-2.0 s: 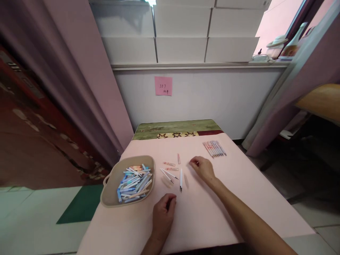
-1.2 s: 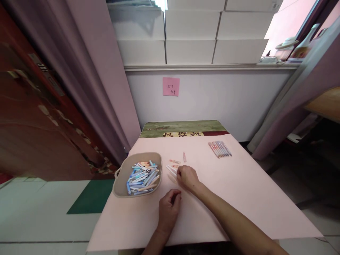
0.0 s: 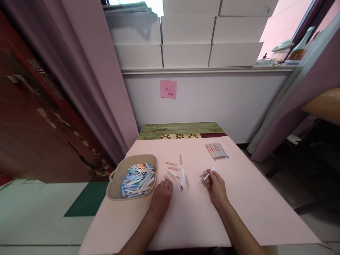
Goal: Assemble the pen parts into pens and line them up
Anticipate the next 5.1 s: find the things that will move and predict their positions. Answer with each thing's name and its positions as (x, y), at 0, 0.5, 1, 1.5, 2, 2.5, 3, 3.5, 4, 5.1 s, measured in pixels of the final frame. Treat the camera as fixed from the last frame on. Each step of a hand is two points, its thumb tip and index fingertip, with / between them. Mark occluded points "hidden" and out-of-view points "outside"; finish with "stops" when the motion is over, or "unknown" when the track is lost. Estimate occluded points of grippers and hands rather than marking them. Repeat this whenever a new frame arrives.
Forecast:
white pen refill: (209, 174) (209, 174) (204, 178) (206, 194) (198, 206) (197, 193) (178, 196) (164, 186) (164, 187) (184, 187)
translucent pink pen tip section: hidden hidden (176, 188) (174, 187) (176, 190) (184, 193) (181, 205) (168, 197) (166, 197) (180, 196)
pink patterned pen barrel: (174, 169) (174, 169) (174, 169) (174, 169) (174, 169) (174, 169) (174, 169) (174, 169) (174, 168) (194, 173)
left hand: (165, 189)/(171, 185) (165, 188)/(170, 188) (175, 185)/(176, 184) (172, 186)/(172, 186) (172, 189)/(172, 186) (180, 193)/(178, 192) (184, 202)/(185, 197) (167, 194)/(167, 192) (166, 195)/(165, 191) (182, 198)/(182, 197)
right hand: (209, 172)/(208, 172) (209, 173)/(208, 171) (202, 178)/(202, 177) (199, 193)/(200, 191) (195, 206)/(191, 202) (192, 194)/(191, 192) (191, 192)/(188, 187) (189, 182)/(190, 183) (179, 170)/(180, 169) (195, 166)/(195, 173)

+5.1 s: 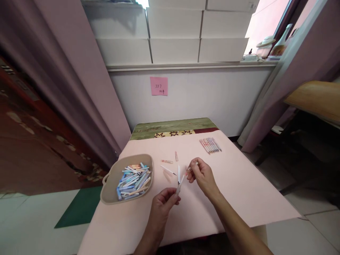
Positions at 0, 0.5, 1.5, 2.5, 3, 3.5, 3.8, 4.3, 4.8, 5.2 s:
translucent pink pen tip section: (177, 193) (182, 204) (185, 204) (185, 204) (185, 203) (185, 203) (183, 199) (186, 186) (194, 169) (199, 160)
pink patterned pen barrel: (190, 169) (188, 170) (188, 175) (187, 176) (187, 176) (184, 176) (181, 176) (185, 167) (199, 143) (200, 143)
left hand: (179, 194)/(179, 193) (184, 198)/(188, 199) (188, 198)/(188, 197) (188, 198)/(188, 197) (188, 198)/(188, 197) (187, 197)/(187, 195) (186, 196)/(184, 197) (183, 194)/(180, 187) (174, 190)/(175, 191) (173, 190)/(175, 192)
right hand: (191, 162)/(191, 168) (187, 165)/(184, 168) (188, 179)/(178, 179) (186, 182)/(180, 180) (187, 180)/(179, 183) (185, 183)/(180, 188) (179, 184)/(183, 187) (185, 174)/(186, 177) (203, 147)/(203, 148) (199, 145)/(199, 145)

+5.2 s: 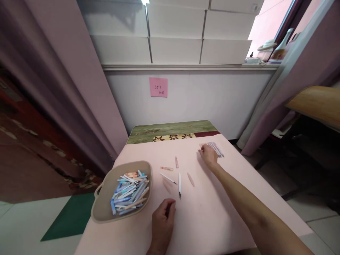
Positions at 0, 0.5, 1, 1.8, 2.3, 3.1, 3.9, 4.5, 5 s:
white pen refill: (168, 178) (168, 178) (168, 178) (168, 178) (166, 178) (169, 179) (185, 188) (185, 193) (167, 194)
translucent pink pen tip section: (202, 166) (206, 156) stops
translucent pink pen tip section: (166, 187) (166, 187) (166, 187) (166, 200) (166, 209) (166, 204) (180, 205) (183, 204) (171, 203)
left hand: (175, 205)/(177, 206) (175, 206)/(177, 207) (173, 207)/(175, 207) (170, 212)/(171, 198) (170, 212)/(168, 216) (173, 209)/(171, 199) (187, 209)/(186, 209) (188, 212)/(189, 209) (175, 206)/(173, 204)
right hand: (201, 151)/(201, 151) (181, 169)/(180, 170) (177, 162)/(179, 163) (179, 205)/(178, 205) (170, 184)/(172, 180) (172, 179)/(169, 177) (186, 187)/(186, 191) (188, 197)/(183, 193) (195, 180)/(197, 185)

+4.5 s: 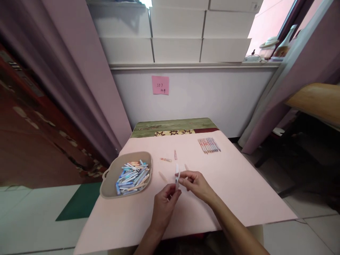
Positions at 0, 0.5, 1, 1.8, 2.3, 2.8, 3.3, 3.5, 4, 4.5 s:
white pen refill: (178, 177) (163, 179) (165, 180) (170, 176) (176, 179) (180, 181) (181, 182) hidden hidden hidden
translucent pink pen tip section: (177, 187) (167, 188) (167, 189) (169, 186) (174, 187) (178, 189) (179, 189) (178, 193) (179, 197) (181, 184)
pink patterned pen barrel: (175, 154) (175, 154) (175, 154) (186, 165) (186, 164) (188, 166) (185, 170) (179, 167) (180, 165) (182, 161)
left hand: (180, 192)/(181, 190) (170, 189)/(169, 187) (170, 191)/(170, 190) (171, 189)/(170, 187) (176, 191)/(176, 189) (179, 194)/(179, 192) (182, 194)/(181, 191) (178, 189)/(182, 189) (179, 187)/(186, 189) (183, 183)/(186, 184)
right hand: (180, 179)/(177, 176) (190, 169)/(191, 173) (182, 164)/(185, 165) (188, 161)/(188, 162) (187, 160)/(186, 164) (190, 161)/(190, 164) (184, 166)/(185, 170) (180, 172)/(176, 172) (181, 170)/(176, 175) (181, 168)/(173, 173)

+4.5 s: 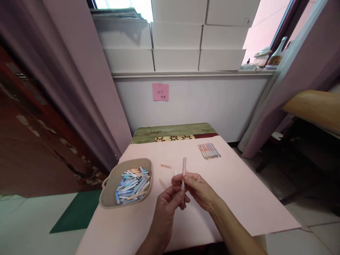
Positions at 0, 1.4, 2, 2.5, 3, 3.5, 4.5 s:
translucent pink pen tip section: (183, 193) (185, 173) (180, 180) hidden hidden hidden hidden
pink patterned pen barrel: (184, 169) (184, 154) (179, 163) (197, 146) stops
left hand: (185, 191)/(188, 193) (189, 169)/(188, 172) (185, 177)/(183, 179) (173, 196)/(172, 193) (171, 196)/(171, 197) (167, 198)/(168, 198) (162, 188)/(168, 185)
right hand: (183, 176)/(175, 181) (183, 158)/(183, 165) (178, 171)/(181, 175) (200, 150)/(200, 150) (183, 166)/(183, 169) (168, 167)/(169, 165) (178, 180)/(178, 182)

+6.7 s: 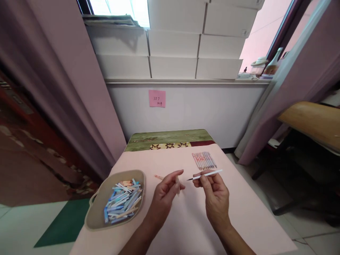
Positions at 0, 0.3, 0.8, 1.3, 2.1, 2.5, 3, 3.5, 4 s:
white pen refill: (206, 175) (202, 176) (193, 181) (155, 207) (145, 227) (171, 230) (179, 229) hidden hidden
translucent pink pen tip section: (178, 186) (177, 183) (182, 191) (158, 216) (146, 236) (167, 232) (174, 233) (177, 239) (177, 246)
pink patterned pen barrel: (159, 177) (159, 177) (159, 177) (159, 177) (168, 206) (188, 203) (192, 209) (187, 205) (185, 208)
left hand: (180, 183)/(183, 172) (185, 190)/(187, 183) (184, 193)/(186, 192) (162, 213)/(161, 211) (152, 232)/(151, 226) (171, 234)/(171, 228) (177, 235)/(176, 229) (179, 230)/(184, 229) (178, 231)/(187, 237)
right hand: (204, 176)/(202, 175) (200, 177)/(200, 175) (192, 182)/(192, 182) (179, 185)/(179, 187) (171, 203)/(175, 204) (192, 202)/(189, 201) (194, 204)/(192, 202) (186, 204)/(181, 204) (186, 204)/(179, 204)

